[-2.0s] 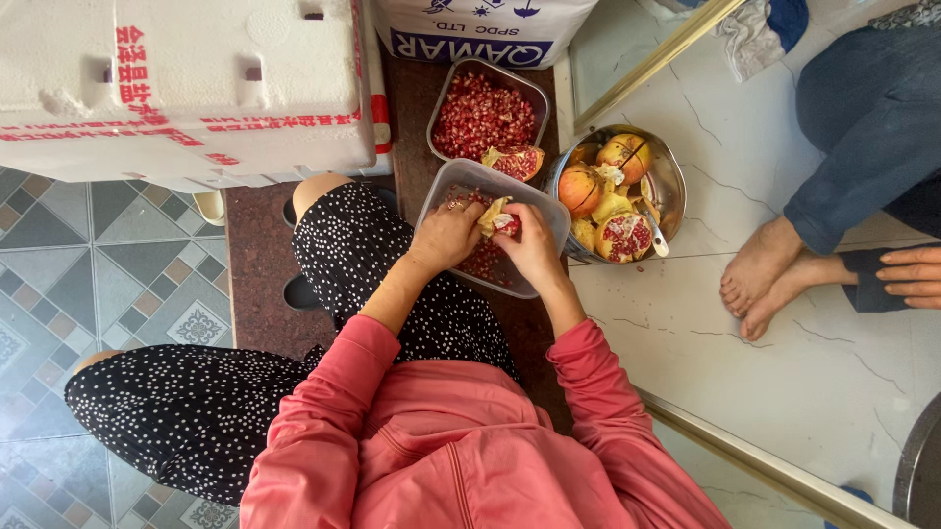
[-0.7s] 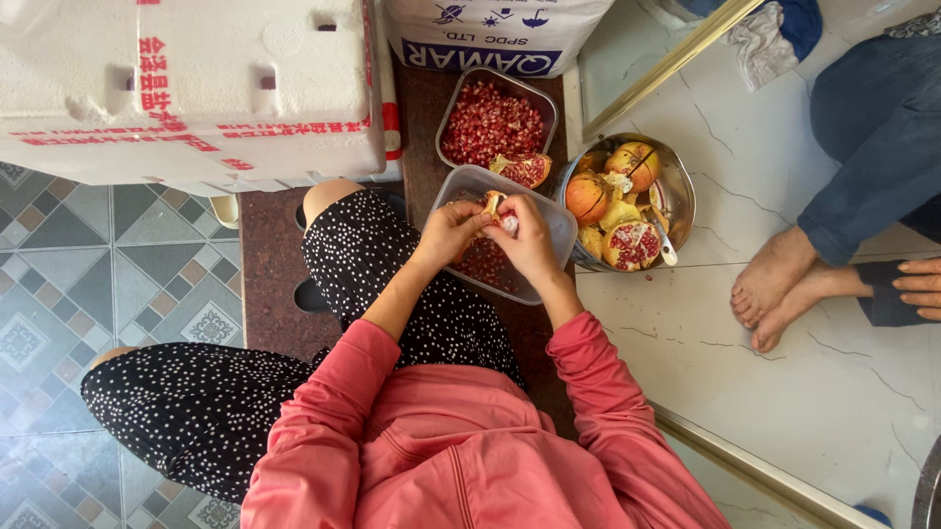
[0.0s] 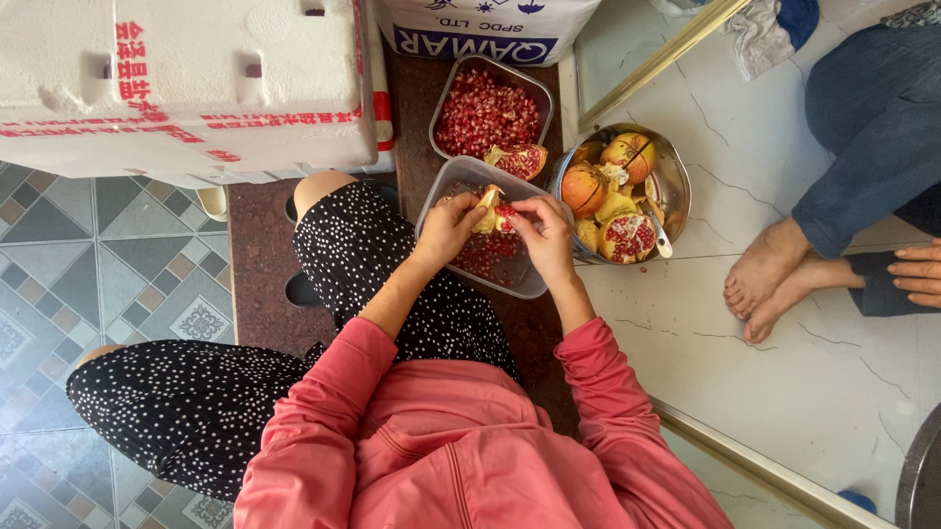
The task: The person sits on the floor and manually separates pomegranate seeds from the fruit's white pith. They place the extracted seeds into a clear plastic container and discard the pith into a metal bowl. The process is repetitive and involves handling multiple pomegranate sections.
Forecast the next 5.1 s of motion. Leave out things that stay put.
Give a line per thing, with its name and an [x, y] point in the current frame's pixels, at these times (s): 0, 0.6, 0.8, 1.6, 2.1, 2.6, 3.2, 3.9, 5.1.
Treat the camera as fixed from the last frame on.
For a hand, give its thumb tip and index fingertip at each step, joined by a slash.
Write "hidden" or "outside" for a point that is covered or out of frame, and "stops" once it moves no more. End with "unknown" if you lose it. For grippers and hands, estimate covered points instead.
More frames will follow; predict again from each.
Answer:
pomegranate section with yellow rind: [493, 213] [493, 206] [489, 200] [484, 196] [481, 196] [481, 200] [480, 203] [482, 209] [475, 205]
left hand: [484, 208]/[481, 209] [481, 208]/[478, 213] [474, 200]/[479, 203] [468, 193]/[476, 199] [484, 213]/[481, 196] [484, 216]/[482, 200] [484, 219]/[483, 202] [492, 227]/[481, 208] [480, 213]/[480, 199]
right hand: [512, 217]/[516, 206] [523, 205]/[525, 206] [522, 201]/[522, 200] [522, 197]/[523, 197] [499, 212]/[504, 208] [510, 209]/[510, 208] [506, 212]/[508, 205] [510, 212]/[507, 214] [620, 197]/[618, 180]

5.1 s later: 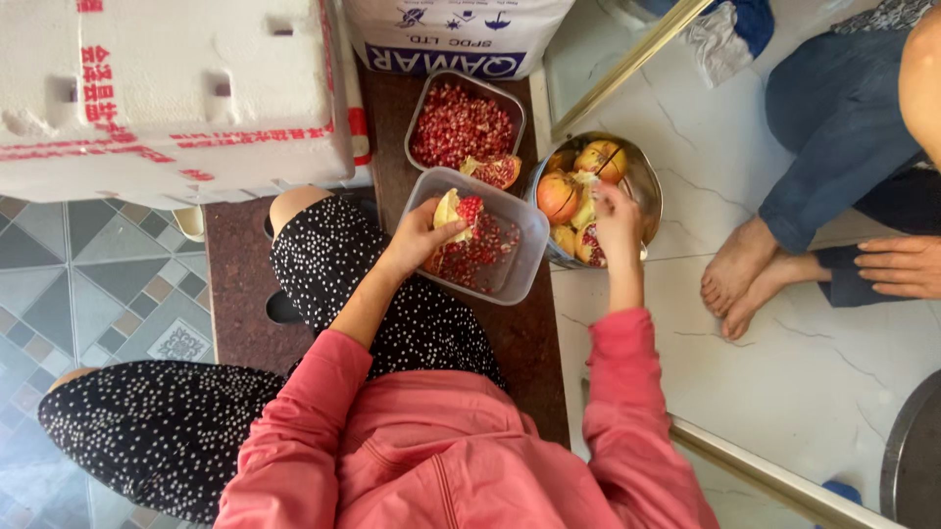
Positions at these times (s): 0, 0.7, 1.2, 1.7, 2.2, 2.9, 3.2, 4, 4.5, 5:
pomegranate section with yellow rind: [457, 215] [467, 219] [467, 225] [471, 224] [475, 227] [469, 226] [466, 224] [469, 233] [464, 234] [458, 230]
left hand: [462, 222]/[462, 208] [470, 237]/[453, 209] [469, 244]/[459, 215] [472, 243]/[465, 218] [470, 242]/[463, 216] [469, 239]/[457, 219] [467, 234]/[453, 217] [471, 240]/[472, 219] [464, 235]/[465, 219] [459, 228]/[459, 217]
right hand: [600, 200]/[597, 183] [503, 227]/[509, 197] [480, 226]/[477, 211] [480, 230]/[477, 218] [499, 216]/[490, 206] [485, 240]/[486, 223] [485, 241]/[483, 223] [481, 232]/[481, 225] [475, 226]/[476, 223] [473, 234]/[472, 218]

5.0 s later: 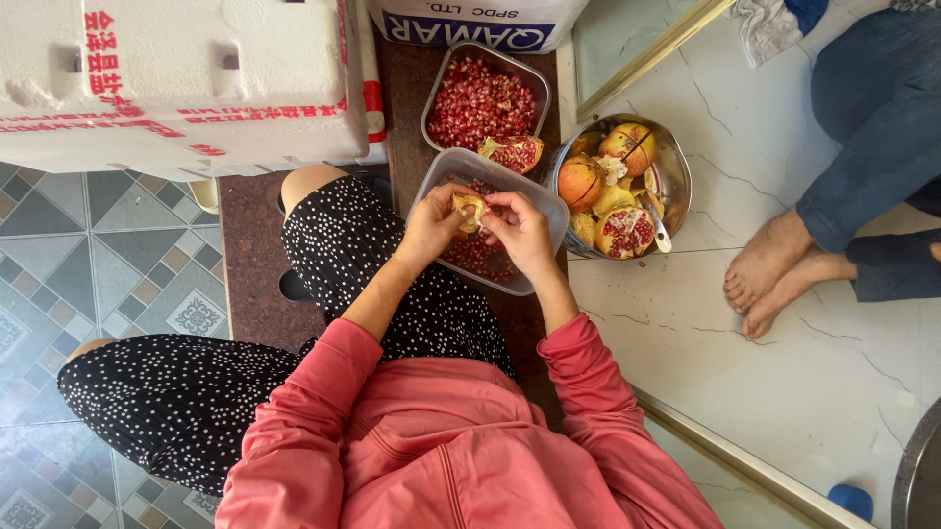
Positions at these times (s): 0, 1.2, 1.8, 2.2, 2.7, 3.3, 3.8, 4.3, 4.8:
orange-skinned pomegranate wedge full of seeds: hidden hidden hidden hidden [452, 241] hidden hidden [481, 228] [505, 218]
left hand: [470, 209]/[470, 198] [476, 204]/[472, 196] [468, 198]/[463, 195] [468, 199]/[464, 195] [458, 193]/[457, 190] [466, 199]/[462, 196] [468, 201]/[463, 194] [445, 180]/[451, 177] [465, 198]/[462, 190]
right hand: [484, 216]/[484, 200] [472, 215]/[484, 206] [466, 218]/[480, 206] [479, 221]/[482, 203] [481, 220]/[484, 203] [474, 221]/[481, 209] [488, 221]/[485, 203] [490, 225]/[490, 203] [493, 234]/[510, 206]

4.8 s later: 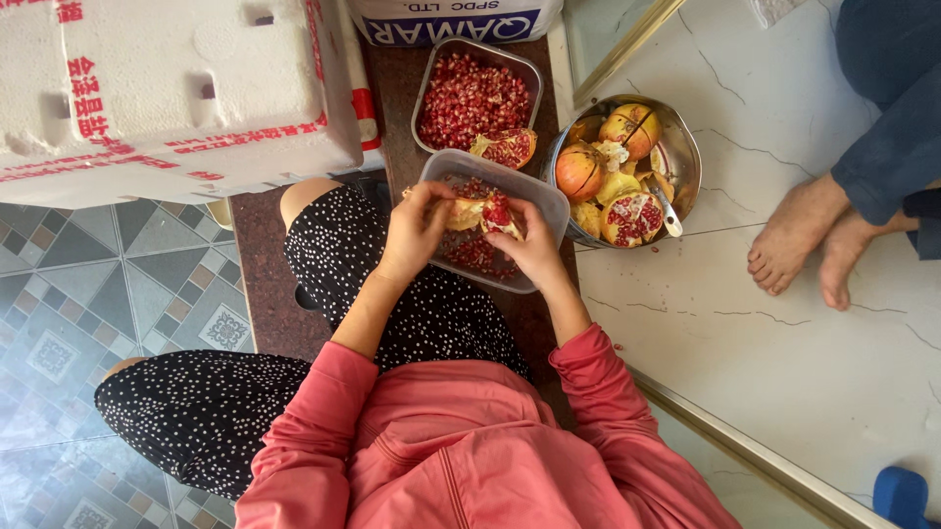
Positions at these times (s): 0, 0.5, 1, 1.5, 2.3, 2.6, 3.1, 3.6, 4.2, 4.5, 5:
pomegranate section with yellow rind: [462, 215] [461, 219] [461, 223] [461, 228] [444, 244] [441, 245] [447, 250] [460, 250] [456, 236] hidden hidden
orange-skinned pomegranate wedge full of seeds: [500, 216] [509, 217] [483, 208] [490, 208] [475, 209] [480, 220] [479, 258] hidden hidden hidden hidden
small pomegranate chunk with pale pith: hidden hidden hidden hidden hidden hidden [493, 205] [488, 209] [492, 211] [489, 213] [474, 224]
left hand: [451, 202]/[448, 194] [485, 220]/[488, 199] [464, 218]/[469, 207] [467, 225]/[474, 195] [451, 214]/[470, 213] [454, 218]/[466, 216] [462, 228]/[469, 222] [471, 234]/[464, 222] [455, 216]/[461, 213] [459, 218]/[470, 193] [467, 233]/[466, 214]
right hand: [488, 234]/[504, 203] [501, 241]/[519, 197] [481, 236]/[490, 182] [489, 228]/[488, 185] [485, 246]/[479, 187] [478, 243]/[475, 191] [494, 213]/[484, 196] [465, 218]/[479, 194] [473, 226]/[481, 195] [484, 224]/[491, 191] [468, 239]/[467, 198]

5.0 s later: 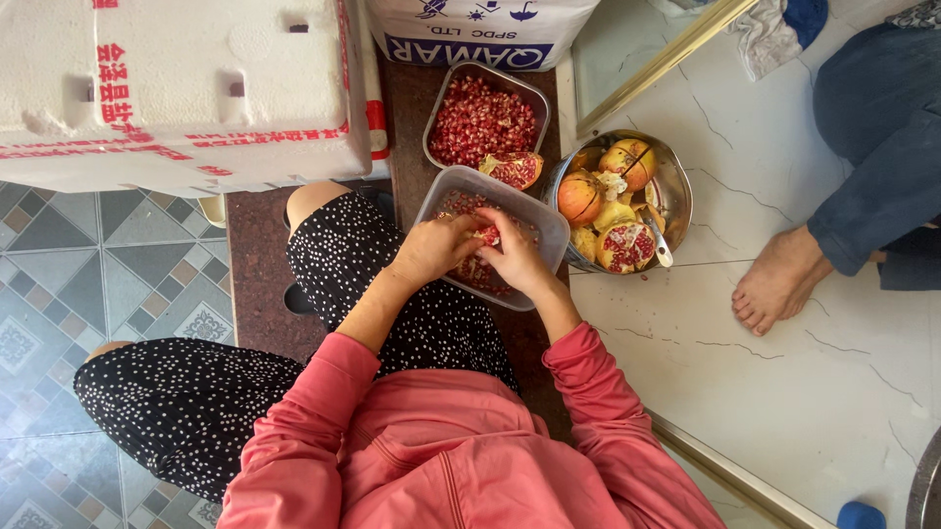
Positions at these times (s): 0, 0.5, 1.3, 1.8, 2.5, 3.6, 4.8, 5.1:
pomegranate section with yellow rind: hidden hidden hidden hidden [463, 261] [461, 250] [450, 240] [443, 238]
small pomegranate chunk with pale pith: [487, 234] [484, 228] [485, 227] [487, 221] [481, 220] [495, 228] [480, 218] [517, 203]
left hand: [480, 242]/[480, 224] [477, 239]/[469, 221] [486, 245]/[478, 224] [485, 243]/[474, 213] [480, 237]/[473, 215] [484, 222]/[482, 213] [473, 207]/[461, 202] [472, 212]/[458, 193]
right hand: [479, 248]/[481, 208] [480, 247]/[476, 214] [491, 226]/[481, 213] [499, 213]/[488, 205] [490, 210]/[478, 200] [482, 236]/[493, 221] [485, 226]/[489, 205] [529, 204]/[530, 199]

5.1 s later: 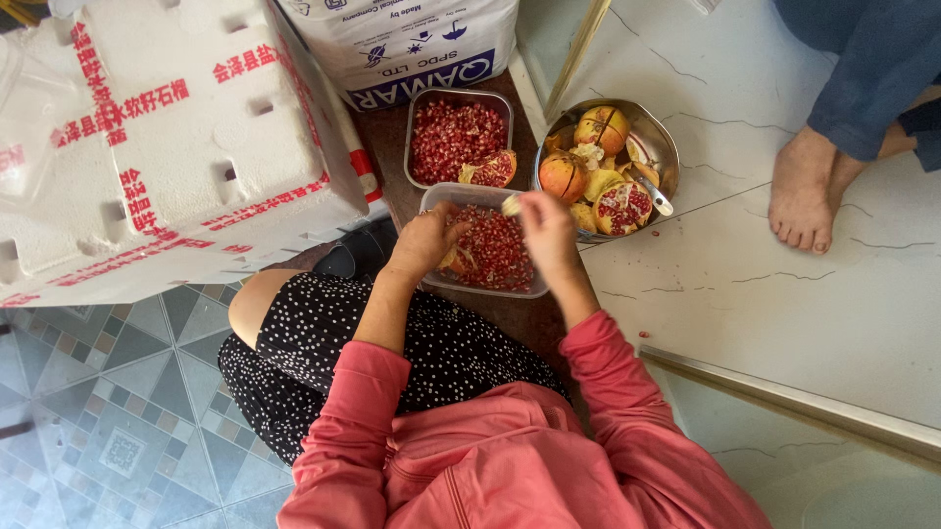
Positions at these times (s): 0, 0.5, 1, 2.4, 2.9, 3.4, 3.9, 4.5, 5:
pomegranate section with yellow rind: [447, 256] [456, 234] [456, 226] [451, 265] [460, 238] [456, 248] [450, 251] [453, 250] [464, 274]
left hand: [467, 226]/[452, 211] [466, 219]/[465, 194] [466, 222]/[448, 207] [461, 230]/[459, 231] [461, 231]/[460, 226] [457, 222]/[463, 225] [449, 216]/[462, 216] [458, 217]/[462, 221] [480, 251]/[466, 232]
right hand: [522, 204]/[521, 199] [509, 216]/[509, 200] [478, 215]/[482, 190] [465, 249]/[465, 216] [485, 242]/[487, 225] [495, 246]/[494, 235] [483, 234]/[490, 228] [494, 217]/[486, 211] [479, 221]/[480, 202]

